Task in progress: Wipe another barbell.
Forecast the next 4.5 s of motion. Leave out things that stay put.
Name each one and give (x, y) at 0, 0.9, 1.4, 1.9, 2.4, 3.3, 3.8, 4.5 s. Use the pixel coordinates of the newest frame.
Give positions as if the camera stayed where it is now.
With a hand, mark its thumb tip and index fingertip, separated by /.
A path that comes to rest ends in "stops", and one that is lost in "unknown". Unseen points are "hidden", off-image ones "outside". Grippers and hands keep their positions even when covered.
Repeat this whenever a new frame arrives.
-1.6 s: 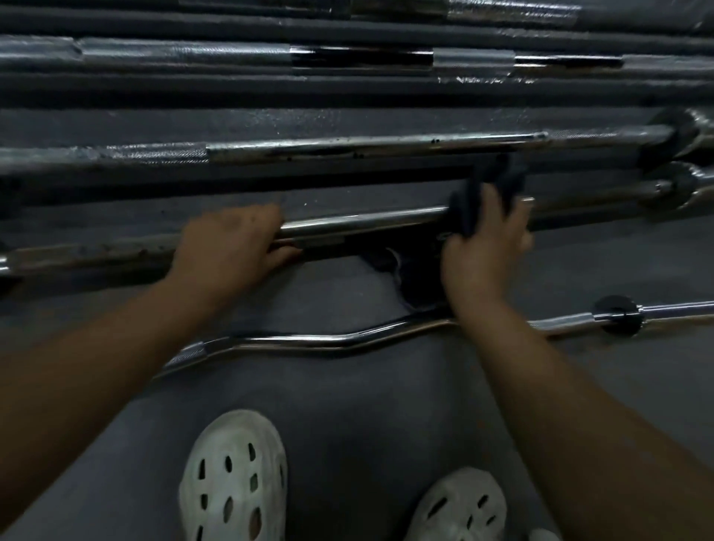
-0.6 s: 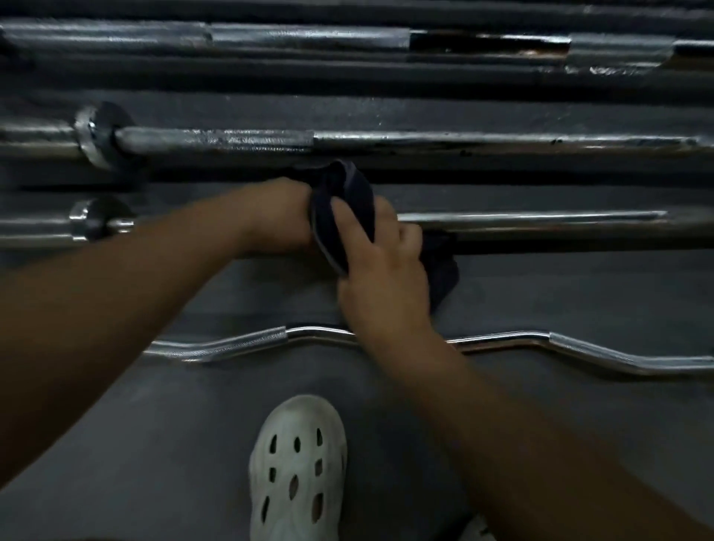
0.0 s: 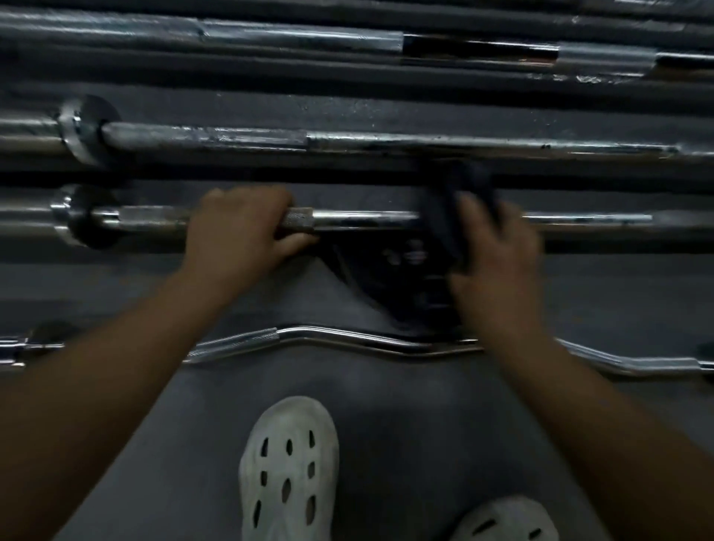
dark navy cloth: (430, 245) (363, 203) (362, 207) (405, 224) (336, 235) (419, 241) (394, 232) (381, 227)
short straight barbell with clean chrome sleeves: (480, 221) (500, 212) (495, 212) (484, 225) (478, 229) (488, 225) (485, 212) (489, 223)
left hand: (317, 241)/(286, 219) (287, 307)/(275, 198) (272, 274)/(266, 211) (288, 266)/(280, 209) (293, 252)/(285, 200) (287, 265)/(278, 209) (286, 226)/(279, 213) (169, 249)/(216, 193)
right hand: (466, 271)/(468, 195) (361, 245)/(354, 172) (374, 233)/(356, 168) (386, 240)/(381, 189) (344, 252)/(329, 193) (420, 264)/(431, 201) (376, 251)/(382, 191) (372, 240)/(393, 195)

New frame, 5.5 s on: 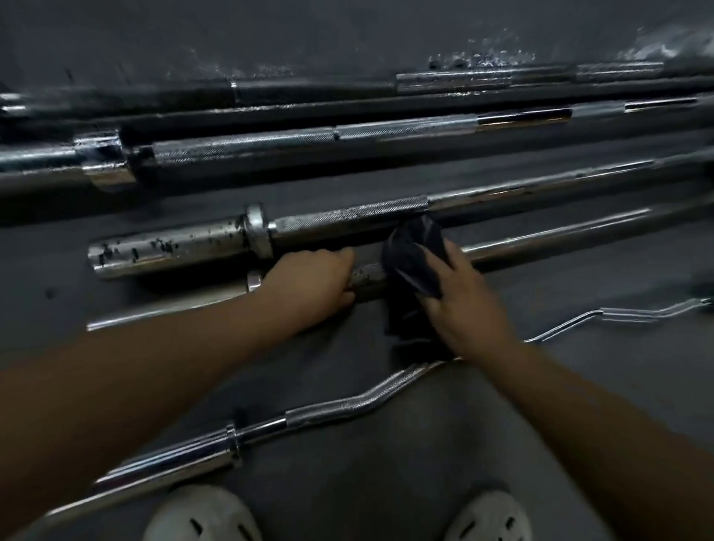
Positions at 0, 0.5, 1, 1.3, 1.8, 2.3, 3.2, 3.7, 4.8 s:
dark navy cloth: (411, 273) (347, 306) (348, 298) (298, 318) (327, 325) (308, 319) (311, 330) (360, 292) (356, 317)
short straight barbell with clean chrome sleeves: (547, 235) (547, 255) (539, 245) (538, 266) (540, 273) (548, 268) (554, 284) (562, 269) (567, 288)
left hand: (352, 288)/(342, 264) (253, 358)/(247, 276) (240, 328)/(238, 280) (236, 372)/(239, 296) (240, 358)/(228, 295) (238, 341)/(228, 298) (261, 373)/(240, 299) (256, 357)/(241, 278) (290, 391)/(259, 314)
right hand: (421, 290)/(410, 240) (372, 314)/(351, 264) (372, 302)/(353, 251) (314, 349)/(291, 295) (351, 340)/(325, 296) (325, 345)/(303, 280) (333, 353)/(311, 293) (356, 332)/(348, 281) (396, 338)/(375, 306)

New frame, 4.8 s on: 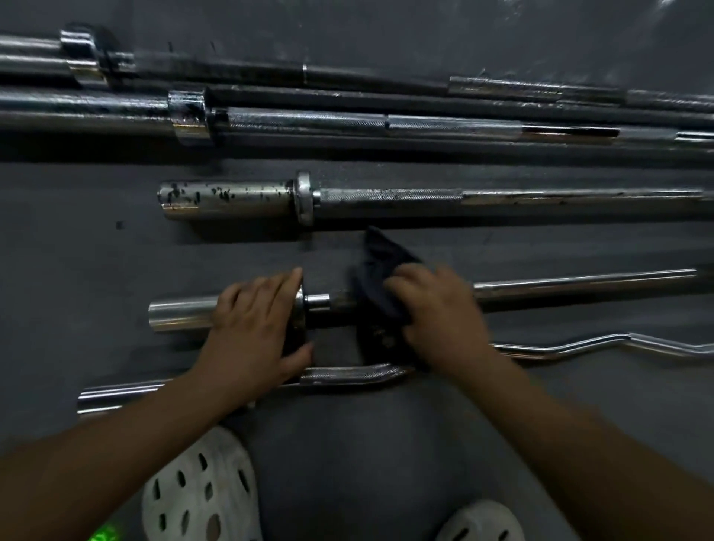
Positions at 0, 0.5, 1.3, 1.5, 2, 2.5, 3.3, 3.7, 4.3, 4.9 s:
dark navy cloth: (379, 292) (391, 272) (378, 277) (368, 273) (348, 259) (370, 285) (399, 265) (418, 264) (390, 290) (442, 265)
short straight barbell with clean chrome sleeves: (591, 283) (581, 279) (560, 281) (564, 279) (572, 277) (592, 278) (589, 276) (588, 277) (600, 276) (619, 282)
left hand: (309, 346)/(292, 272) (277, 348)/(311, 255) (307, 322)/(328, 242) (316, 322)/(332, 244) (320, 318)/(331, 231) (309, 320)/(329, 230) (311, 320)/(333, 232) (313, 322)/(333, 234) (310, 317)/(311, 235) (338, 324)/(342, 282)
right hand: (415, 319)/(399, 284) (391, 292)/(402, 252) (401, 275)/(404, 243) (332, 307)/(325, 283) (341, 304)/(330, 270) (397, 298)/(384, 272) (371, 300)/(371, 272) (366, 302)/(373, 282) (416, 295)/(416, 264) (426, 295)/(432, 264)

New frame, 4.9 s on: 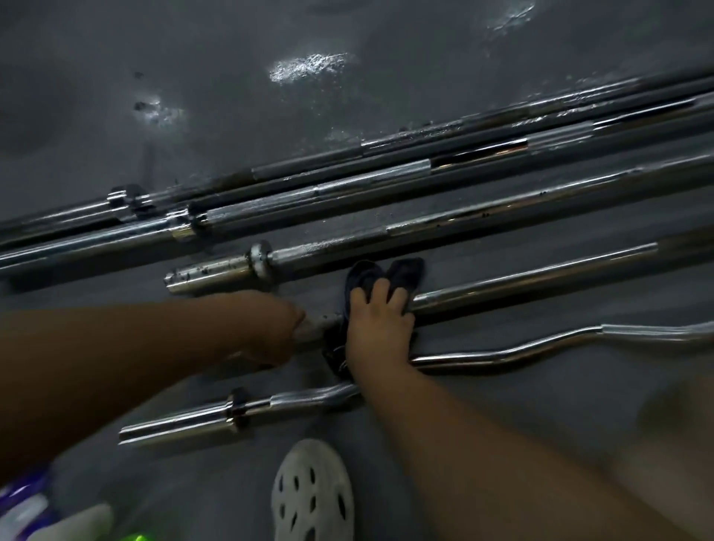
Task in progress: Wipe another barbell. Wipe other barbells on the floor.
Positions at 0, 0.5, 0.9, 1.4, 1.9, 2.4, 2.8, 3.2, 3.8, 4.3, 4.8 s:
dark navy cloth: (370, 292) (443, 280) (511, 281) (598, 257) (669, 254) (685, 248) outside outside outside outside (702, 248)
short straight barbell with clean chrome sleeves: (535, 277) (516, 253) (499, 259) (573, 247) (619, 251) (689, 255) (648, 271) (659, 263) (625, 267) (637, 270) (634, 270)
left hand: (285, 354)/(293, 320) (349, 349)/(342, 324) (354, 330)/(346, 314) (426, 310)/(424, 280) (622, 300)/(604, 237) (664, 298)/(602, 243) (600, 289)/(572, 272) (605, 289)/(597, 281) (597, 305)/(588, 290) (629, 320)/(606, 291) (632, 319)/(605, 293)
right hand: (360, 319)/(362, 293) (445, 305)/(433, 274) (515, 295)/(508, 258) (588, 281)/(583, 245) (688, 235)/(622, 230) outside/(700, 236) outside outside outside/(711, 234) outside outside/(694, 253)

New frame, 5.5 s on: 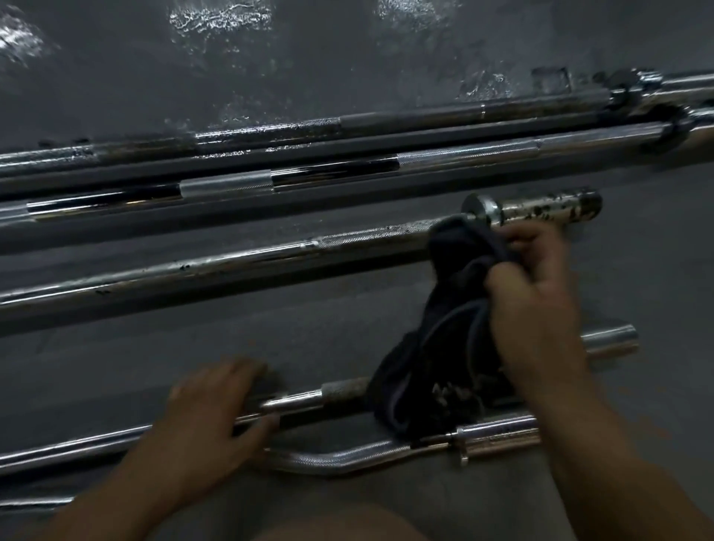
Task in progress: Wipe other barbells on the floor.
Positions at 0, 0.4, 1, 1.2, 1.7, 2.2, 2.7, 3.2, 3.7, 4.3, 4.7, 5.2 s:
dark navy cloth: (448, 329) (423, 249) (344, 286) (406, 276) (364, 266) (355, 310) (331, 297) (394, 272) (380, 267) (368, 288) (421, 313) (405, 295)
short straight barbell with clean chrome sleeves: (136, 437) (208, 427) stops
short straight barbell with chipped, black-speckled sleeves: (151, 273) (154, 275) (145, 318) (156, 316) (142, 310) (149, 344) (144, 314) (143, 271) (145, 275) (151, 299) (158, 350) (155, 341)
left hand: (273, 421)/(270, 370) (267, 280)/(256, 242) (264, 326)/(264, 283) (269, 315)/(257, 293) (270, 295)/(255, 279) (264, 364)/(263, 308) (258, 318)/(252, 262) (249, 311)/(241, 237) (258, 313)/(249, 234) (256, 349)/(248, 257) (286, 360)/(286, 309) (289, 328)/(285, 297)
right hand: (491, 271)/(495, 236) (403, 228)/(415, 203) (347, 289)/(331, 266) (415, 265)/(426, 228) (356, 264)/(361, 224) (291, 326)/(287, 294) (364, 286)/(341, 251) (427, 252)/(429, 212) (382, 269)/(386, 215) (409, 277)/(389, 229) (448, 317)/(436, 261) (431, 285)/(450, 230)

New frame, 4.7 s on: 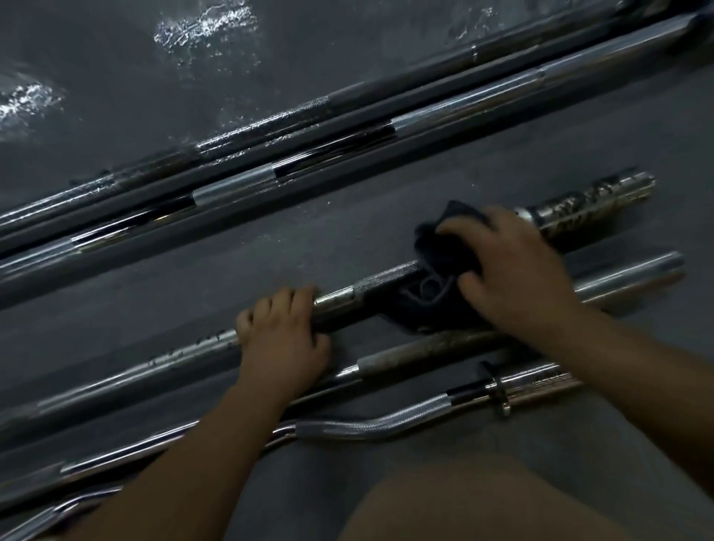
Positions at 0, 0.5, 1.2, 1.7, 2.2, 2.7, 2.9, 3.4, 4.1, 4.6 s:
dark navy cloth: (441, 273) (422, 258) (397, 251) (416, 231) (352, 244) (382, 226) (381, 250) (337, 275) (398, 252) (399, 247)
short straight barbell with chipped, black-speckled sleeves: (206, 347) (202, 340) (205, 298) (202, 296) (201, 299) (198, 306) (194, 309) (195, 317) stops
left hand: (320, 339)/(312, 292) (317, 310)/(309, 281) (315, 283)/(307, 262) (304, 278)/(310, 240) (309, 285)/(311, 245) (307, 294)/(314, 251) (307, 297)/(316, 249) (318, 307)/(311, 268) (308, 303)/(317, 255) (309, 301)/(320, 253)
right hand: (469, 272)/(446, 218) (446, 243)/(456, 184) (424, 236)/(418, 177) (429, 236)/(435, 180) (360, 283)/(338, 238) (346, 278)/(390, 220) (369, 242)/(382, 208) (343, 276)/(341, 207) (408, 224)/(455, 169) (428, 245)/(422, 199)

